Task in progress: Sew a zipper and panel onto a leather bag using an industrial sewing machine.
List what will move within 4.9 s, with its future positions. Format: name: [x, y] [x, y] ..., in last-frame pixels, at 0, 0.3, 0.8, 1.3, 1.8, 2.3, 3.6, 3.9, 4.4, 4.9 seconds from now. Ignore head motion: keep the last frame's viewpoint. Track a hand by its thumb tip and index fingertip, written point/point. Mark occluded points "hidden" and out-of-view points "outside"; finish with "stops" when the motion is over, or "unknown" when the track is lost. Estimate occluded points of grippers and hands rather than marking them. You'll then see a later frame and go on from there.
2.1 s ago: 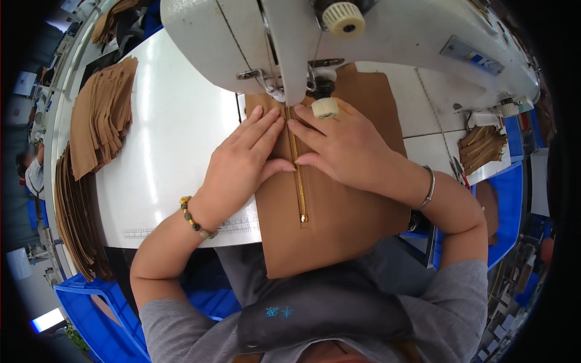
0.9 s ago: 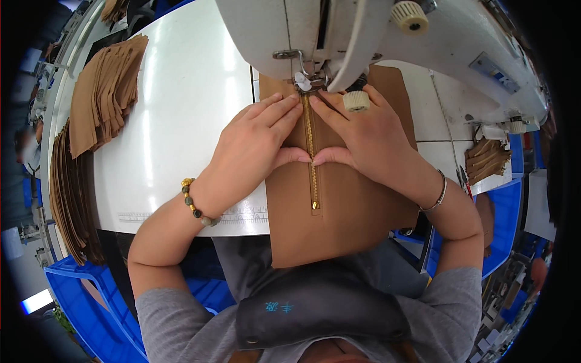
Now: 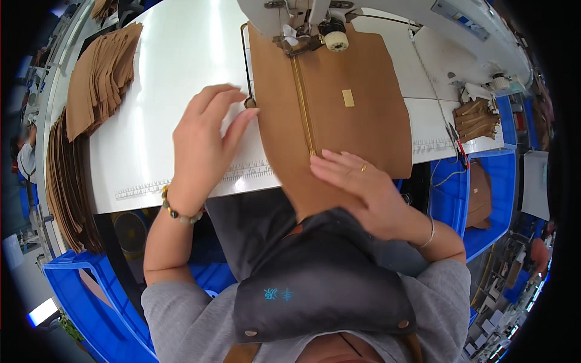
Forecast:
brown leather panel with gold zipper: [329, 111] [328, 109] [334, 112] [352, 106] [353, 104] [351, 106] [329, 112] [328, 112] [326, 113] [326, 103]
left hand: [255, 118]/[247, 97] [280, 181]/[286, 168] [300, 188]/[312, 164] [318, 183]/[316, 166] [311, 177]/[317, 155] [311, 179]/[309, 173] [266, 151]/[266, 120] [295, 170]/[290, 110] [300, 171]/[298, 107] [300, 154]/[294, 93]
right hand: [336, 199]/[318, 170] [343, 186]/[321, 159] [433, 114]/[420, 89] [388, 166]/[386, 151] [389, 163]/[386, 148] [386, 143]/[383, 129] [318, 204]/[310, 166] [323, 154]/[316, 117] [321, 162]/[313, 105] [319, 149]/[310, 91]

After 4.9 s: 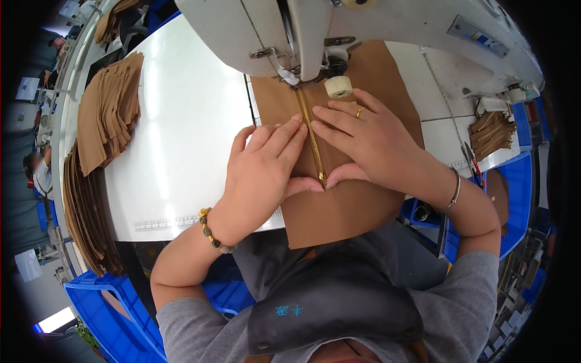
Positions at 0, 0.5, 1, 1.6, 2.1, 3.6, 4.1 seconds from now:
brown leather panel with gold zipper: [336, 134] [330, 109] [331, 107] [330, 104] [327, 92] [324, 90] [328, 95]
left hand: [312, 189]/[302, 127] [307, 150]/[291, 95] [305, 172]/[294, 128] [308, 170]/[301, 125] [304, 142]/[295, 103] [287, 140]/[289, 132] [289, 147]/[280, 106]
right hand: [330, 182]/[318, 123] [320, 145]/[313, 98] [330, 164]/[322, 131] [330, 159]/[320, 126] [323, 142]/[317, 111] [323, 132]/[316, 120] [315, 152]/[310, 125]

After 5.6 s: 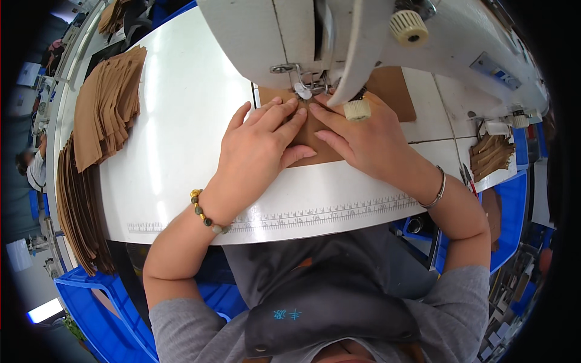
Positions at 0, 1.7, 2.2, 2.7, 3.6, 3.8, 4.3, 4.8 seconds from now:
brown leather panel with gold zipper: [332, 104] [331, 107] [329, 108] [329, 106] [362, 136] [361, 136] [351, 135] [350, 132]
left hand: [308, 153]/[301, 111] [314, 149]/[301, 105] [312, 152]/[297, 108] [311, 147]/[296, 106] [317, 213]/[315, 170] [310, 186]/[307, 140] [310, 175]/[296, 116] [310, 168]/[294, 113]

